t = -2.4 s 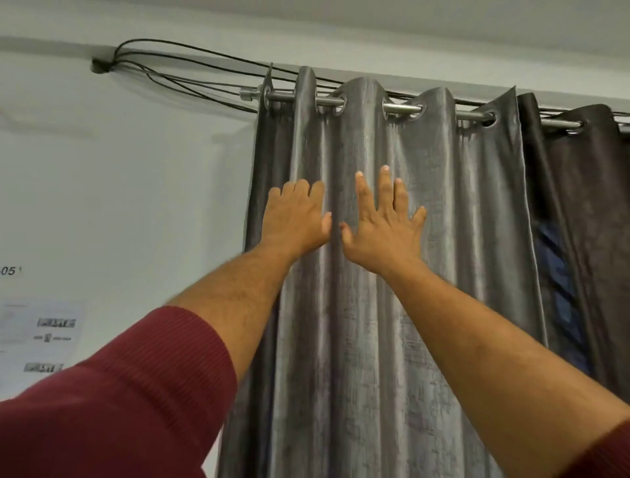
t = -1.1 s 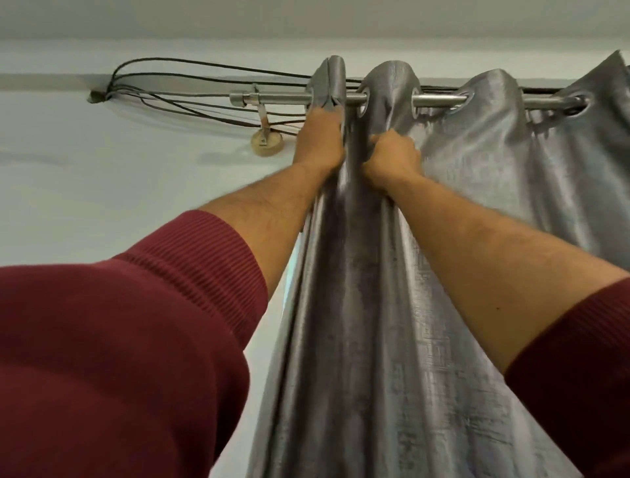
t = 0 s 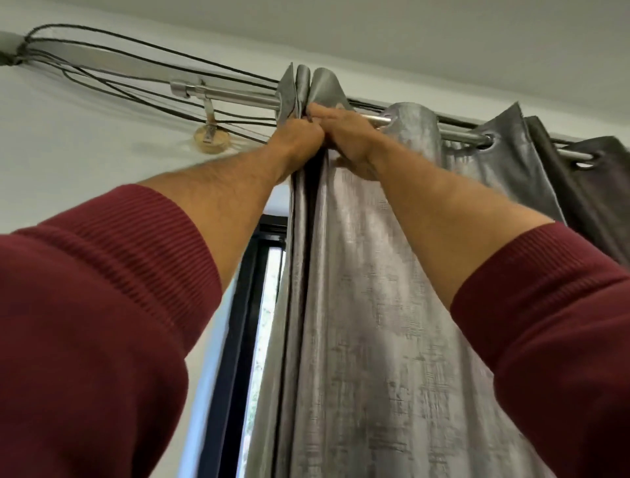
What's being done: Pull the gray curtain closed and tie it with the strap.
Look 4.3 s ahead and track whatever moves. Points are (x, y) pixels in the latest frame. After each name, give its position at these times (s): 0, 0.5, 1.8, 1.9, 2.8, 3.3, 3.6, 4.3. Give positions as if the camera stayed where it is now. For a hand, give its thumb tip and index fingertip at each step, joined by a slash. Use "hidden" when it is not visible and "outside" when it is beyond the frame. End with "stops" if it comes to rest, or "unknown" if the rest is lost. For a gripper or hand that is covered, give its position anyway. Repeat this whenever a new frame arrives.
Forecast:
gray curtain: (379, 296) (397, 293) (355, 298) (358, 307) (391, 448) outside outside outside
left hand: (316, 140)/(320, 141) (342, 151)/(332, 156) (326, 206)/(331, 190) (322, 224)/(329, 199) (295, 430)/(295, 382) outside outside outside
right hand: (314, 131)/(297, 134) (429, 168)/(444, 177) (332, 232)/(357, 165) (346, 249)/(383, 186) (301, 461)/(308, 410) outside outside outside

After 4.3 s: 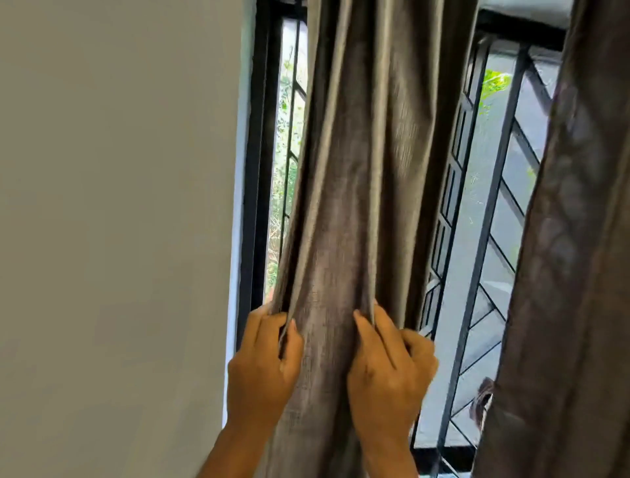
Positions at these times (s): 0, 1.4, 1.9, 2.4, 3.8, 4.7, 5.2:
gray curtain: (354, 227) (366, 241) (383, 263) (384, 277) (331, 312) (328, 301) (334, 298)
gray fabric strap: (284, 455) (284, 455) (284, 455) (284, 455) (284, 455) (284, 455) (292, 466)
left hand: (290, 328)/(289, 326) (312, 356)/(315, 306) (335, 351)/(335, 312) (338, 369)/(342, 322) (354, 391)/(305, 337) (328, 379)/(328, 392) (334, 393)/(334, 393)
right hand: (371, 339)/(365, 316) (371, 323)/(402, 314) (333, 363)/(334, 360) (390, 351)/(443, 328) (336, 364)/(310, 361) outside (274, 455)/(282, 438)

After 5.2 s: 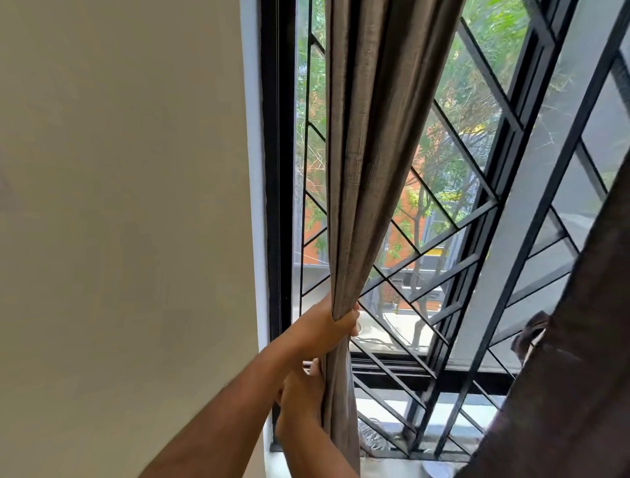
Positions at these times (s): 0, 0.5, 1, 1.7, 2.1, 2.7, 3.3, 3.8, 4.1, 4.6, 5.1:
gray curtain: (362, 217) (353, 217) (342, 237) (339, 276) (359, 267) (334, 279) stops
gray fabric strap: (303, 382) (312, 384) (343, 392) (352, 381) (343, 382) (337, 392) (333, 395) (328, 406) (329, 407) (302, 423) (326, 410)
left hand: (357, 313)/(358, 314) (351, 310)/(350, 305) (351, 316)/(352, 317) (355, 329)/(352, 341) (370, 335)/(360, 342) (333, 426)/(334, 411) (329, 343)/(343, 336) (331, 353)/(326, 307) (330, 349)/(293, 308) (304, 377)/(314, 380) (318, 359)/(315, 326)
right hand: (299, 362)/(308, 349) (296, 370)/(279, 391) (380, 406)/(371, 403) (391, 386)/(411, 363) (362, 338)/(357, 334) (345, 333)/(353, 344) (325, 351)/(326, 355) (338, 359)/(332, 357) (328, 355)/(322, 349) (314, 388)/(305, 372) (332, 343)/(332, 343)

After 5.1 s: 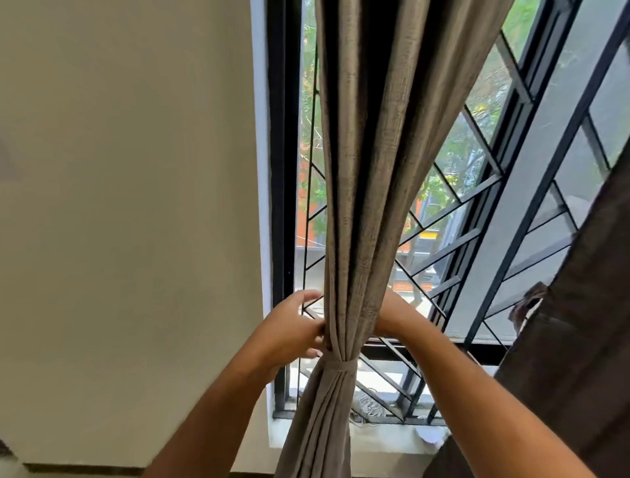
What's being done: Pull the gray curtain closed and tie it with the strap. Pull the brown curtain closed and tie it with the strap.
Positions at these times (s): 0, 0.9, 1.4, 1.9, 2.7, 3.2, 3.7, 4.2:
gray curtain: (366, 217) (366, 217) (366, 217) outside outside outside stops
gray fabric strap: (340, 364) (331, 329) (319, 319) hidden hidden hidden hidden hidden
dark brown curtain: (576, 345) (576, 345) (576, 345) (576, 345) (576, 345) outside outside outside
left hand: (326, 323)/(323, 294) (313, 318)/(321, 325) (303, 326)/(299, 335) (316, 204)/(322, 214) outside outside outside outside
right hand: (341, 308)/(340, 309) (344, 312)/(344, 312) (355, 326)/(352, 333) (322, 222)/(358, 174) (506, 44)/outside outside outside outside

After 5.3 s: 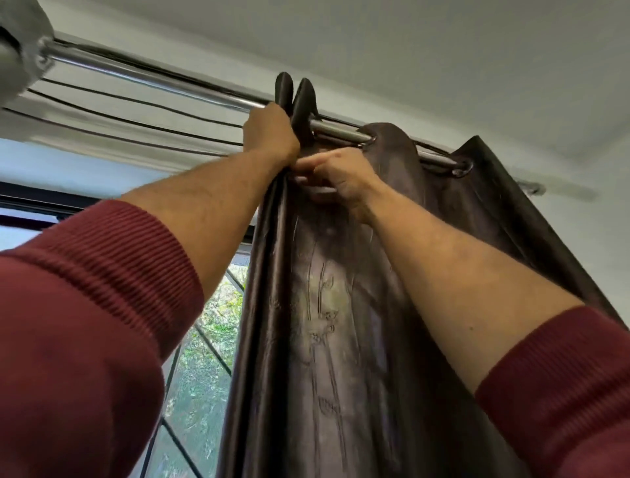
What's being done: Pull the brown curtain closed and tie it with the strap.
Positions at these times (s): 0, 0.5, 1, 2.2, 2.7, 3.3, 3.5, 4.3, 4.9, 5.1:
dark brown curtain: (369, 306) (357, 305) (363, 328) (370, 316) (308, 363) outside outside outside outside outside
left hand: (294, 143)/(282, 134) (305, 149)/(282, 132) (311, 122)/(304, 109) (327, 149)/(322, 128) (316, 264)/(321, 215) outside outside unknown
right hand: (308, 172)/(300, 171) (392, 172)/(415, 176) (320, 137)/(327, 141) (358, 150)/(356, 167) (311, 254)/(328, 189) outside outside unknown

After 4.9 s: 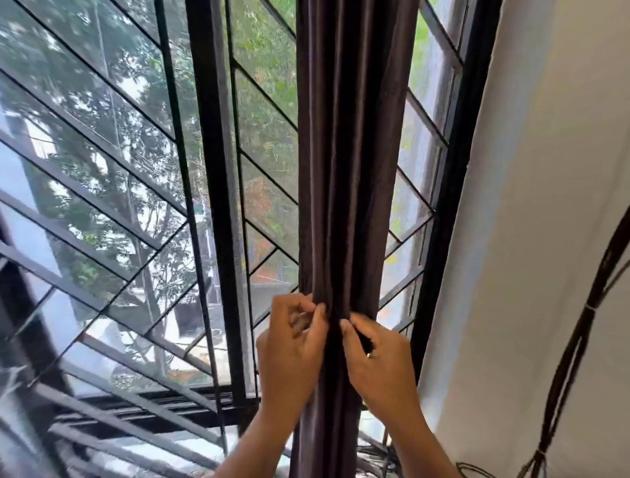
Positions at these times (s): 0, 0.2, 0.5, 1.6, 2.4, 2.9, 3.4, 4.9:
dark brown curtain: (345, 237) (351, 234) (349, 235) (349, 238) (361, 245) (341, 251) (344, 249) (329, 250)
brown fabric strap: (282, 335) (282, 335) (282, 335) (282, 335) hidden hidden (310, 349) hidden
left hand: (322, 313)/(309, 312) (285, 320)/(289, 313) (295, 323)/(309, 316) (320, 347)/(325, 325) (339, 351)/(326, 339) (353, 359)/(337, 362) (351, 365)/(343, 362) (326, 373)/(318, 361)
right hand: (342, 322)/(335, 316) (373, 323)/(374, 309) (367, 338)/(352, 314) (370, 347)/(358, 336) (395, 347)/(410, 326) (339, 406)/(341, 386) (334, 344)/(319, 331) (327, 337)/(315, 332)

